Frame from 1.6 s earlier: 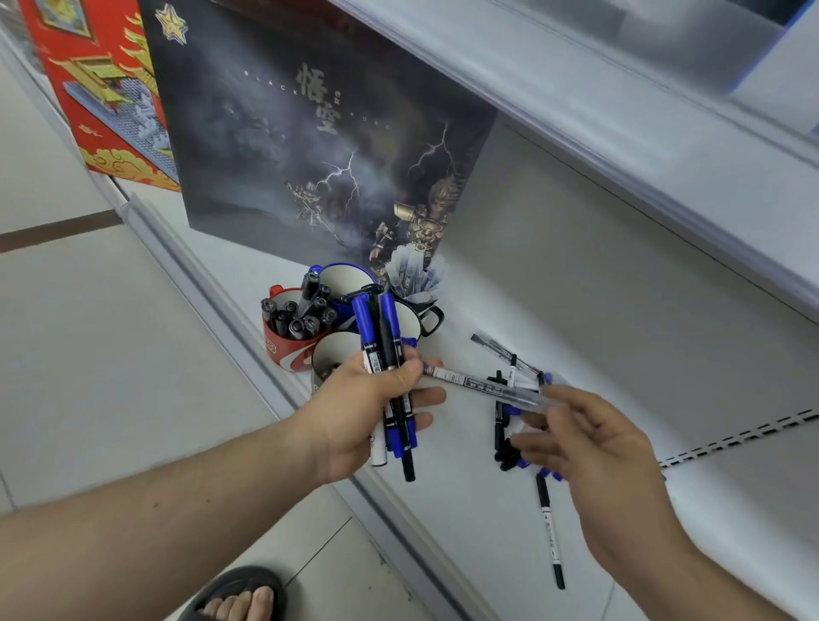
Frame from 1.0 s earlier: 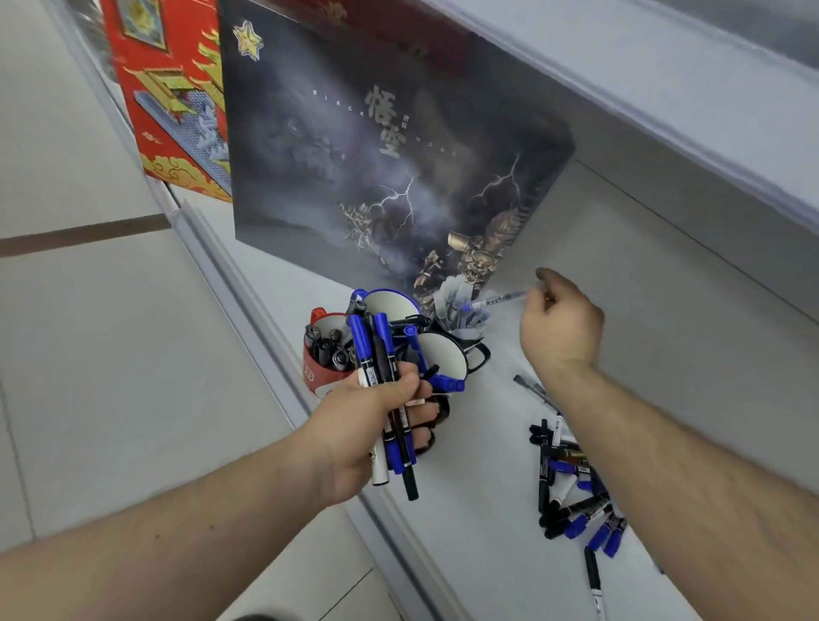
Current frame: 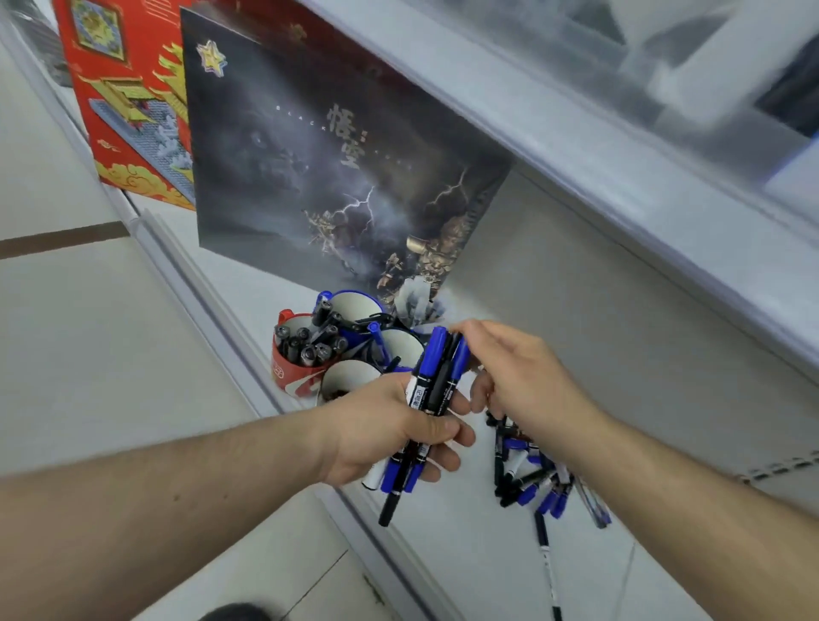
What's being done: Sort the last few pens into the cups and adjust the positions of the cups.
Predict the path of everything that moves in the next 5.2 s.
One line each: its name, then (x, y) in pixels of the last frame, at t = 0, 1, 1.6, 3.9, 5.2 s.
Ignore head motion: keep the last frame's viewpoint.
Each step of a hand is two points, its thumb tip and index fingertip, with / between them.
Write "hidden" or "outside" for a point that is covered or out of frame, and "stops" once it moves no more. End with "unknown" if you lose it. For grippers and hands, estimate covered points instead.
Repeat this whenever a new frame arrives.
pair of blue twin-tip markers: (426, 399) outside outside hidden hidden
slim black twin-tip marker: (417, 435) outside outside outside outside
thick white marker with black cap: (390, 442) outside outside outside outside
left hand: (453, 422)/(464, 412) outside outside outside outside
right hand: (456, 325)/(439, 350) outside outside outside outside

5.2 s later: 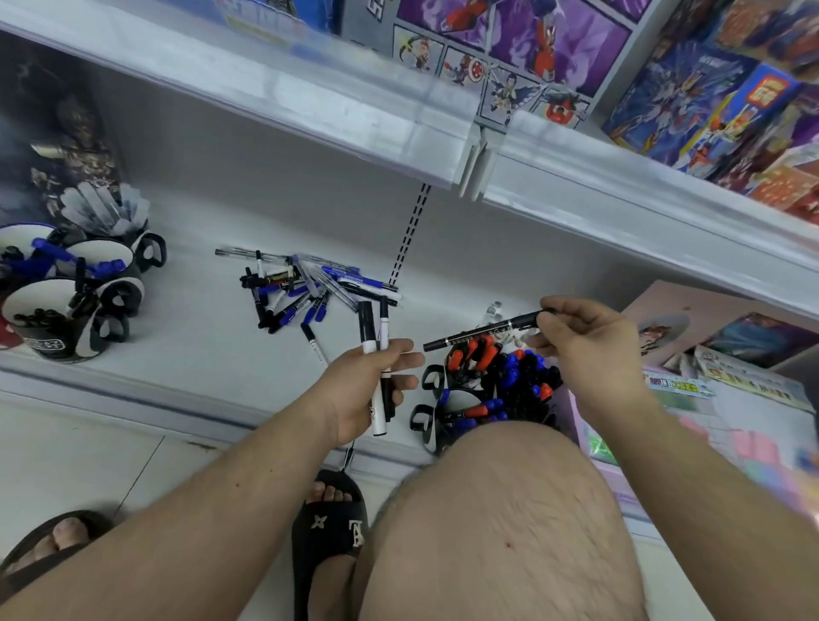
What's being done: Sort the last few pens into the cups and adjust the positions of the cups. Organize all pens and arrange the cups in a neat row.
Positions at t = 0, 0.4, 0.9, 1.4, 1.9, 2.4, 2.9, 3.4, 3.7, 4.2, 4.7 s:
thick white marker with black cap: (372, 368) (375, 388) (364, 384) (404, 376) (420, 382) (412, 381) (428, 378) (461, 367) (502, 340) (489, 343) (507, 330)
thin white marker with black cap: (385, 359) (393, 375) (385, 366) (426, 353) (586, 406) hidden hidden hidden hidden hidden hidden
left hand: (400, 348)/(415, 347) (403, 370)/(416, 363) (393, 364)/(412, 351) (426, 347)/(447, 335) (442, 360)/(457, 365) (433, 363)/(446, 364) (435, 367)/(455, 360) (438, 381)/(452, 365) (404, 367)/(413, 359) (402, 370)/(409, 360) (383, 365)/(389, 350)
right hand: (543, 316)/(541, 304) (513, 383)/(511, 367) (484, 387)/(477, 384) (452, 375)/(452, 370) (604, 402)/(603, 380) (544, 442)/(541, 429) (512, 371)/(504, 359) (505, 348)/(502, 333) (553, 344)/(552, 328) (533, 346)/(539, 322) (537, 327)/(545, 311)

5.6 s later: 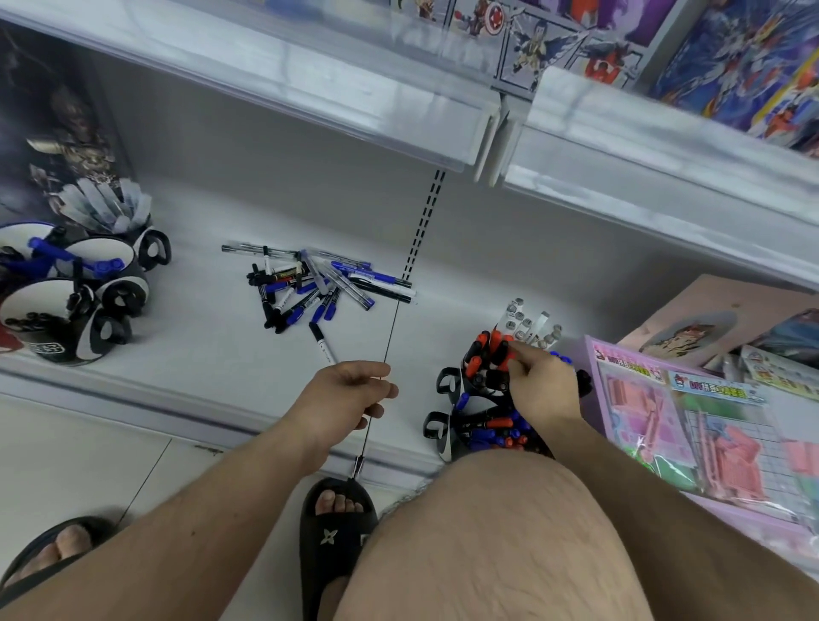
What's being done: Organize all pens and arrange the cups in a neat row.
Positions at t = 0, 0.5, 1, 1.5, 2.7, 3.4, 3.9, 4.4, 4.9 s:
thin white marker with black ends: (324, 346) (324, 346) (324, 346) (260, 345) (208, 370) (299, 351) hidden hidden hidden
white marker with grey end: (385, 286) (385, 286) (385, 286) (385, 286) (373, 334) (329, 326) (247, 323) (101, 362) (112, 369)
thick black marker: (381, 291) (381, 291) (381, 291) (381, 291) (364, 336) (344, 324) (262, 342) (126, 376) (145, 370)
blue marker with white label: hidden (371, 275) (371, 275) (371, 275) (341, 292) (324, 281) (295, 262) (269, 319) (251, 351)
silver marker with dark cap: hidden hidden hidden hidden hidden hidden hidden (158, 306) (171, 296)
pair of clear gel pens: hidden hidden hidden hidden (331, 298) (333, 269) (312, 231) (286, 249) (232, 262)
left hand: (382, 384)/(391, 369) (347, 349)/(355, 336) (229, 332)/(239, 327) (237, 321)/(252, 333) (215, 346)/(227, 346) (320, 324)/(322, 329) (308, 353)/(306, 328) (200, 324)/(192, 352) (226, 298)/(212, 362)
right hand: (518, 361)/(511, 341) (454, 299)/(447, 315) (323, 355)/(337, 342) (255, 347)/(249, 344) (332, 319)/(356, 306) (318, 312)/(320, 305) (255, 245)/(252, 282) (226, 314)/(229, 327) (215, 342)/(202, 351)

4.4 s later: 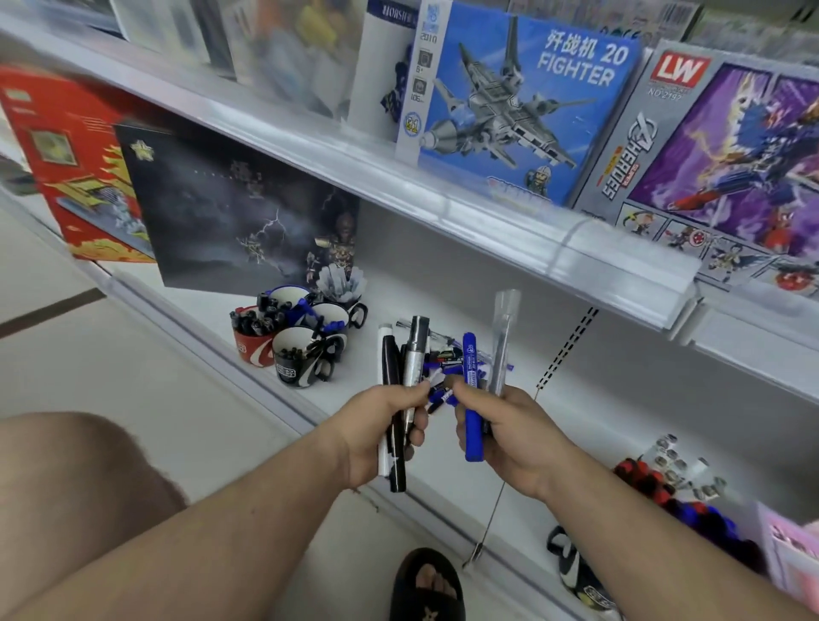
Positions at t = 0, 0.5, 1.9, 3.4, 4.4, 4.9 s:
white marker with grey end: (385, 399) (398, 407) (391, 370) (281, 256) (262, 310) (259, 313)
thick black marker: (394, 412) (414, 413) (410, 385) (289, 269) (276, 315) (272, 318)
blue marker with white label: (472, 397) (461, 417) (429, 387) (304, 290) (293, 326) (290, 329)
silver marker with dark cap: (413, 371) (432, 369) (418, 356) (307, 252) (276, 301) (273, 304)
pair of clear gel pens: (500, 352) (469, 355) hidden (394, 286) (342, 280) (344, 283)
left hand: (431, 389)/(427, 407) (460, 378)/(449, 419) (452, 389)/(443, 372) (323, 283)/(330, 282) (302, 315)/(298, 311) (300, 321)/(293, 314)
right hand: (451, 387)/(448, 396) (445, 405)/(436, 409) (418, 448)/(449, 348) (434, 281)/(426, 275) (362, 264)/(359, 258) (364, 267)/(355, 259)

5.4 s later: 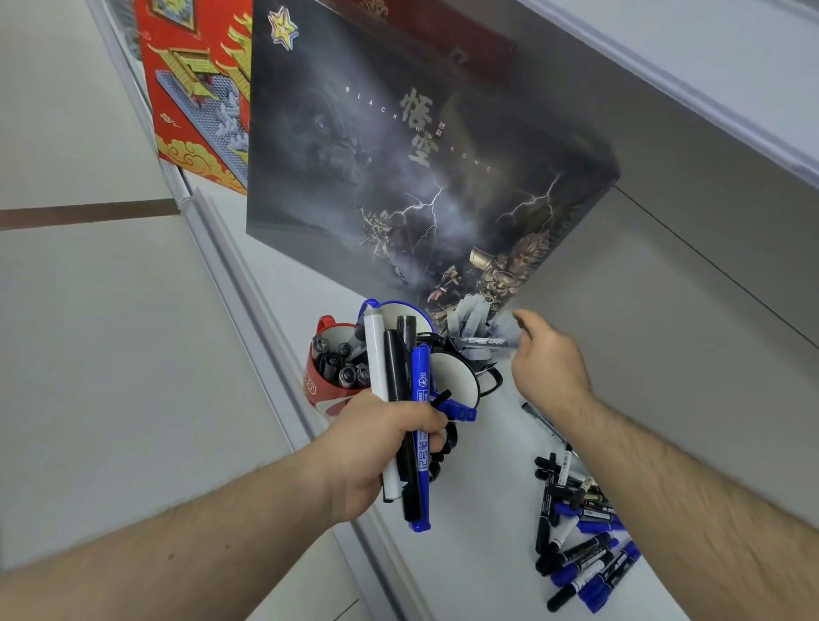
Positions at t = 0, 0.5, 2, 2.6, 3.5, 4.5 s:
white marker with grey end: (383, 405) (376, 398) (447, 493) (416, 505) (364, 487) (395, 469)
thick black marker: (402, 425) (397, 420) (469, 526) (444, 528) (390, 514) (401, 540)
blue marker with white label: (421, 437) (416, 432) (493, 544) (498, 512) (513, 383) hidden
silver marker with dark cap: (409, 378) (404, 375) (480, 468) (448, 480) (400, 466) (428, 476)
left hand: (442, 426)/(438, 420) (442, 421)/(434, 414) (535, 519)/(516, 510) (495, 500)/(496, 494) (430, 503)/(436, 461) (434, 547)/(448, 516)
right hand: (527, 341)/(513, 310) (514, 320)/(518, 284) (544, 503)/(536, 492) (553, 606)/(544, 603) (550, 381)/(554, 380) (386, 476)/(429, 409)

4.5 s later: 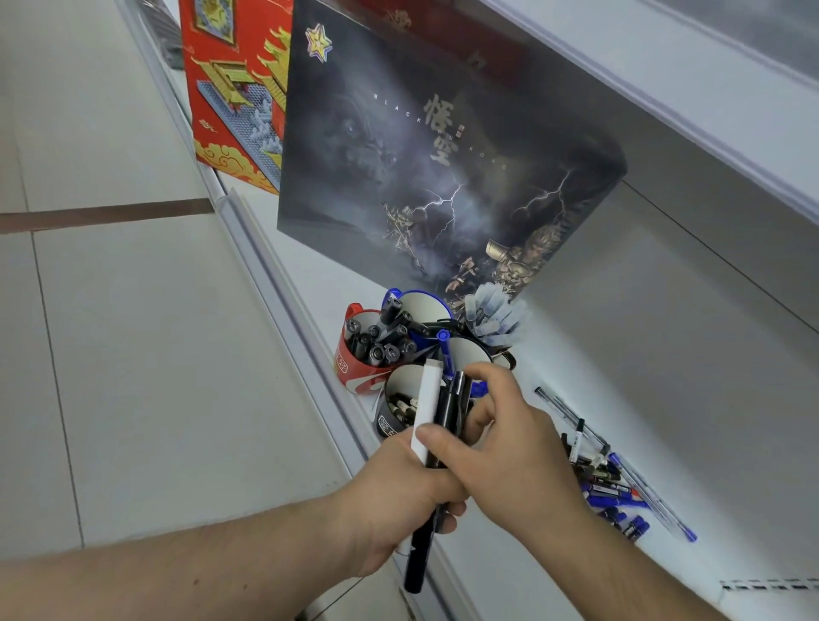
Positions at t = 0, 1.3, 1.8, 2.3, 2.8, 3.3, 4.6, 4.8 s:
thin white marker with black ends: hidden (367, 422) (376, 420) (360, 404) (349, 411) (371, 415) outside hidden
white marker with grey end: (424, 429) (350, 411) (358, 410) (341, 395) (332, 403) (346, 406) outside outside
thick black marker: (431, 484) (428, 313) hidden hidden hidden hidden hidden hidden
silver marker with dark cap: (453, 435) (386, 395) (396, 397) (470, 345) (388, 311) hidden hidden hidden
left hand: (459, 493)/(470, 468) (396, 402)/(416, 388) (413, 406)/(423, 405) (382, 382)/(398, 364) (375, 394)/(389, 374) (396, 409)/(414, 388) outside outside
right hand: (419, 429)/(455, 375) (448, 305)/(447, 300) (402, 325)/(398, 315) (524, 340)/(527, 320) (398, 308)/(398, 288) (406, 318)/(386, 307) unknown

